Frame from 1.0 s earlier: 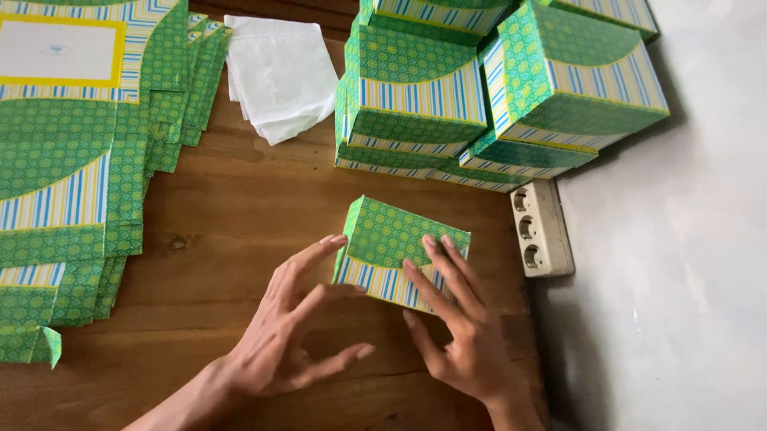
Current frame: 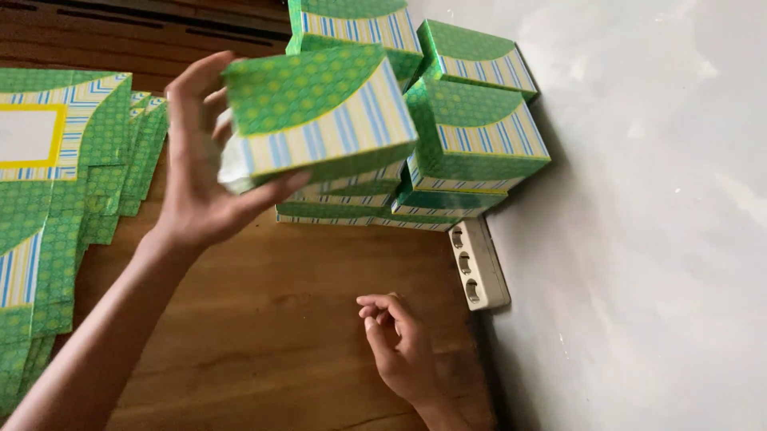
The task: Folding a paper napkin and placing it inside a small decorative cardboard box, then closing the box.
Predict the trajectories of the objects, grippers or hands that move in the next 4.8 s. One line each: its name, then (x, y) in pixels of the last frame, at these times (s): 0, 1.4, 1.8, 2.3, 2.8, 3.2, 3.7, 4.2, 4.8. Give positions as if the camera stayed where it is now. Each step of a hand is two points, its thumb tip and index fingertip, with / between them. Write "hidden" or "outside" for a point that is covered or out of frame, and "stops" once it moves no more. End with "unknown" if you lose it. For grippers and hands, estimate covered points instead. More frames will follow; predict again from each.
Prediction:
green patterned cardboard box: (318, 117) (351, 113) stops
flat green unfolded box sheet: (26, 192) outside outside outside outside outside outside outside outside
left hand: (300, 181)/(231, 65) (79, 293)/(26, 247) outside outside (30, 346)/(41, 348) (71, 347)/(79, 339) (65, 334)/(68, 329) (91, 335)/(73, 333) (191, 354)/(183, 306)
right hand: (371, 319)/(358, 307) (194, 346)/(180, 346) (167, 336)/(153, 340) (168, 336)/(152, 340) (173, 335)/(164, 337) (172, 335)/(160, 338) (160, 334)/(142, 334) (80, 292)/(94, 284) (95, 251)/(73, 247)

